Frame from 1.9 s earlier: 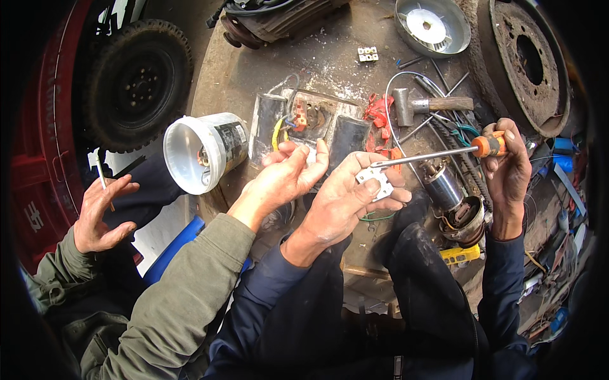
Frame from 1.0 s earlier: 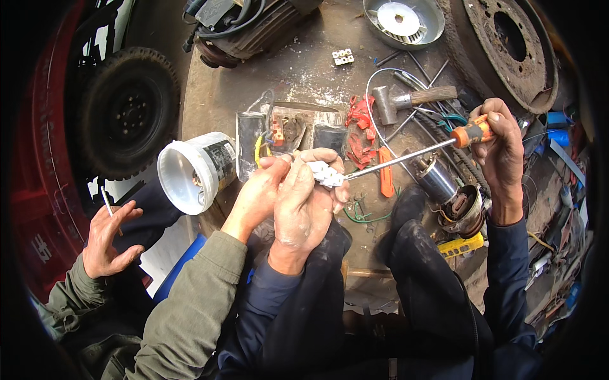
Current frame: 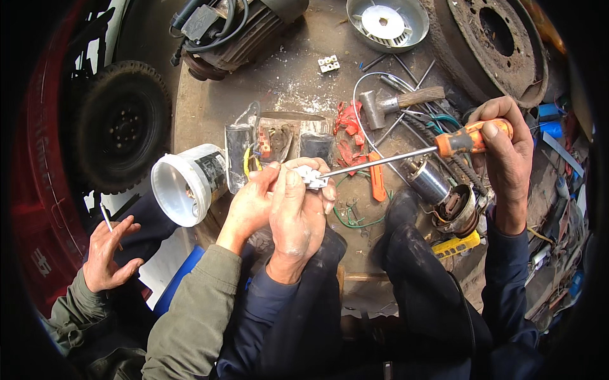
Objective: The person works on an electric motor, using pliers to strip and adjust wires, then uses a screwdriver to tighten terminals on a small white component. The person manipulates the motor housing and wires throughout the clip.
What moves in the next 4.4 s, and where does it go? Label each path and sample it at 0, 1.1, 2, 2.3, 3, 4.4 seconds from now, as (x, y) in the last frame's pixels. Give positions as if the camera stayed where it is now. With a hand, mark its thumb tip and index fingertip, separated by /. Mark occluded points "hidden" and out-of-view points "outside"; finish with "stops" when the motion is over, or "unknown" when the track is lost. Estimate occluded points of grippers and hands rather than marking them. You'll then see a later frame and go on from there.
orange-handled screwdriver: (427, 150) (411, 174) (404, 167) (406, 169) (391, 191) (387, 196)
small white terminal block: (310, 178) (286, 193) (278, 195) (277, 195) (252, 189) (268, 189)
left hand: (287, 170)/(314, 162) (276, 193)/(292, 182) (269, 195)/(283, 185) (266, 200)/(282, 183) (241, 192)/(262, 183) (253, 187)/(272, 182)
right hand: (488, 123)/(483, 116) (485, 154)/(470, 142) (465, 130)/(461, 139) (469, 145)/(468, 139) (432, 193)/(411, 186) (424, 209)/(410, 188)

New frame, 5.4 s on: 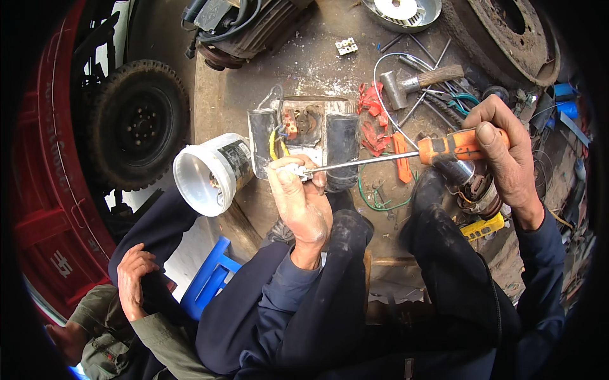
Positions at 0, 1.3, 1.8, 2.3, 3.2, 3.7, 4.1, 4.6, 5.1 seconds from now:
orange-handled screwdriver: (411, 155) (416, 148) (415, 150) (419, 136) (414, 137) stops
small white terminal block: (298, 172) (305, 166) (299, 167) (307, 161) (308, 170) stops
left hand: (279, 171)/(296, 164) (281, 163)/(303, 158) (273, 161)/(294, 160) (282, 154)/(304, 148) (284, 155)/(309, 153) (286, 154)/(306, 153) (286, 154)/(307, 154) (288, 155)/(312, 155) (285, 156)/(307, 157)
right hand: (475, 135)/(468, 132) (481, 149)/(478, 117) (477, 151)/(478, 118) (480, 121)/(474, 100) (473, 119)/(467, 102) (471, 120)/(467, 107) (472, 122)/(466, 107) (469, 109)/(463, 108) (466, 106)/(461, 106)

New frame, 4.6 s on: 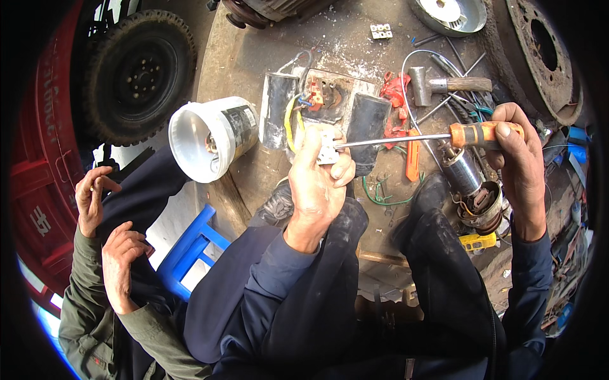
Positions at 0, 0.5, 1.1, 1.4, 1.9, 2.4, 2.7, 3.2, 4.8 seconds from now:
orange-handled screwdriver: (439, 137) (439, 140) (438, 138) (441, 140) (443, 144) (435, 150) (433, 150) (430, 153) (419, 166)
small white terminal block: (327, 149) (327, 149) (331, 150) (333, 151) (326, 148) (324, 150) (324, 150) (317, 151) (305, 154)
left hand: (304, 128)/(332, 133) (301, 129)/(327, 134) (308, 129)/(335, 133) (310, 129)/(335, 132) (299, 129)/(326, 132) (297, 129)/(326, 134) (297, 130)/(326, 134) (296, 131)/(314, 134) (281, 132)/(303, 138)
right hand: (502, 125)/(494, 122) (500, 122)/(491, 120) (505, 117)/(495, 110) (504, 133)/(493, 123) (503, 143)/(493, 131) (495, 142)/(487, 132) (493, 143)/(485, 136) (495, 131)/(484, 147) (469, 179)/(461, 160)

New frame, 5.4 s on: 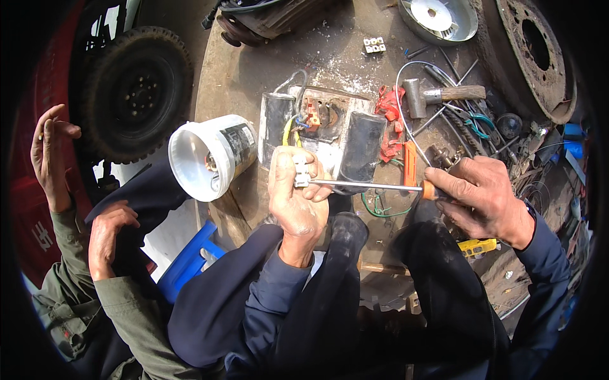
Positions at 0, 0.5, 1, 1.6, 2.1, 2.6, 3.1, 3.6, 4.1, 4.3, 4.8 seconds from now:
orange-handled screwdriver: (409, 188) (417, 181) (418, 166) (424, 164) (424, 164) (424, 168) (426, 167) (426, 171) (427, 172) (429, 169) (441, 160)
small white terminal block: (302, 171) (310, 171) (306, 167) (313, 167) (318, 168) (318, 169) (318, 170) (319, 169) (320, 170) stops
left hand: (278, 154)/(303, 159) (283, 150)/(306, 155) (280, 150)/(305, 153) (287, 150)/(311, 152) (296, 151)/(317, 154) (294, 150)/(317, 154) (294, 151)/(314, 153) (297, 150)/(317, 153) (296, 148)/(319, 151) (298, 149)/(321, 152) (301, 149)/(324, 153)
right hand: (448, 206)/(434, 173) (459, 184)/(456, 166) (490, 149)/(479, 143) (480, 156)/(478, 148) (482, 141)/(477, 135) (486, 148)/(476, 149) (481, 162)/(477, 151) (485, 162)/(478, 147) (486, 166)/(482, 151) (483, 163)/(481, 150) (499, 163)/(495, 141)

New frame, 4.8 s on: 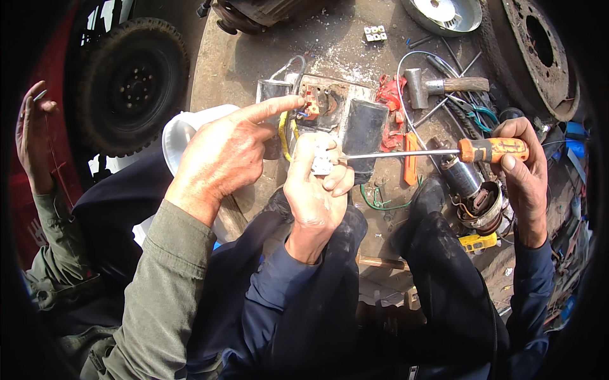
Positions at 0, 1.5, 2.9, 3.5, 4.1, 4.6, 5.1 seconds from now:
orange-handled screwdriver: (445, 152) (432, 154) (434, 150) (435, 152) (453, 152) (448, 152) (434, 150)
small white terminal block: (323, 160) (313, 169) (317, 168) (296, 167) (282, 165) (283, 164) (298, 166)
left hand: (298, 138)/(322, 142) (291, 147)/(314, 153) (292, 148)/(315, 151) (274, 146)/(297, 148) (269, 145)/(286, 141) (271, 144)/(289, 140) (275, 145)/(299, 147)
right hand: (506, 156)/(501, 133) (489, 174)/(491, 144) (501, 134)/(487, 127) (490, 146)/(481, 136) (491, 143)/(478, 130) (483, 142)/(473, 128) (484, 141)/(476, 128)

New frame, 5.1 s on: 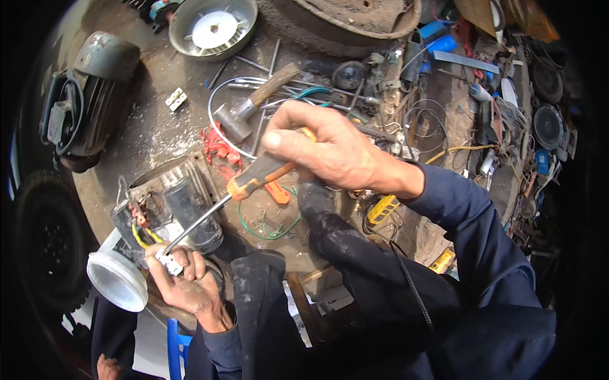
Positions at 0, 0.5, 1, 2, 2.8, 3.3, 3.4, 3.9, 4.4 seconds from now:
orange-handled screwdriver: (226, 199) (249, 183) (250, 175) (243, 177) (246, 176) (240, 179) (241, 183) (247, 177) (246, 174)
small white terminal block: (168, 262) (174, 255) (172, 249) (179, 248) stops
left hand: (144, 257)/(159, 249) (151, 249)/(167, 245) (152, 250)/(167, 230) (157, 246)/(173, 229) stops
right hand: (270, 151)/(269, 138) (290, 137)/(293, 121) (294, 128)/(295, 117) (286, 130)/(285, 120) (288, 123)/(290, 128) (276, 120)/(273, 114) (268, 128)/(267, 125) (286, 117)/(284, 125) (290, 135)/(283, 122)

